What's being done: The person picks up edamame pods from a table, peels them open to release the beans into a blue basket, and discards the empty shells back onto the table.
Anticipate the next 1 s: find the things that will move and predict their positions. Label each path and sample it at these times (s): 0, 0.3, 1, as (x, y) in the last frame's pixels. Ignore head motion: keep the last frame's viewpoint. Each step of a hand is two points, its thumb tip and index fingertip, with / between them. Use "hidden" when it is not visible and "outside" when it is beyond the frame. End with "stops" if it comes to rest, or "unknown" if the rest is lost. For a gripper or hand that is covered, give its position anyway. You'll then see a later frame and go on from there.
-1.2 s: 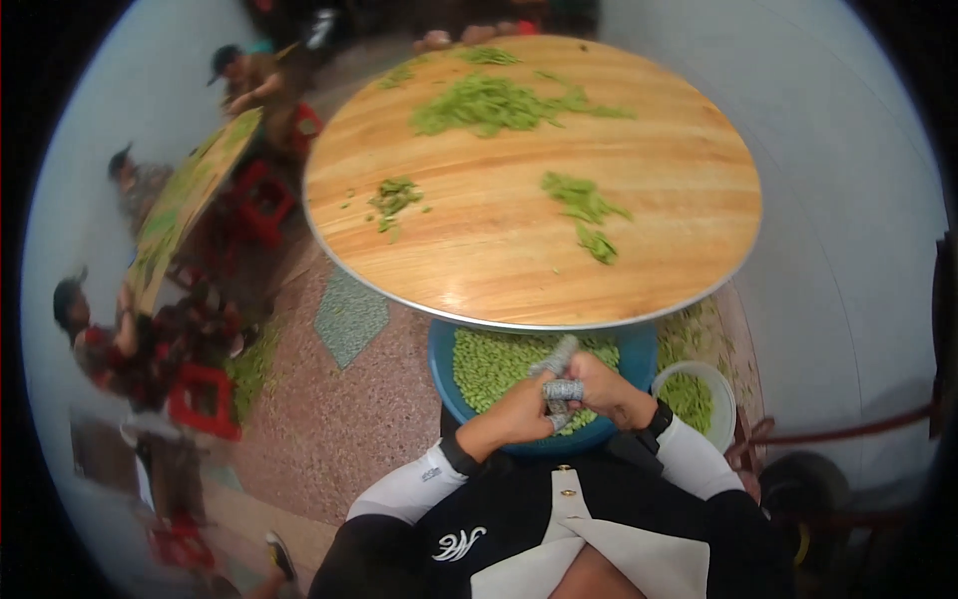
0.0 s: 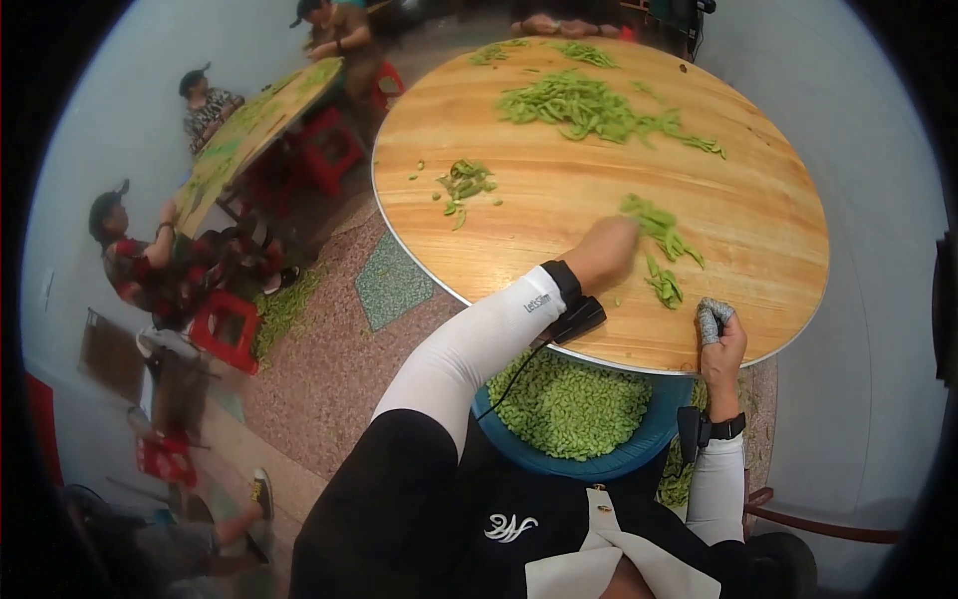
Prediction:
green edamame pod: hidden (611, 246) (661, 356)
left hand: (632, 242)/(631, 237) (610, 251)/(614, 254) (602, 325)/(614, 308)
right hand: (704, 317)/(707, 305) (701, 322)/(706, 302) (651, 378)/(647, 371)

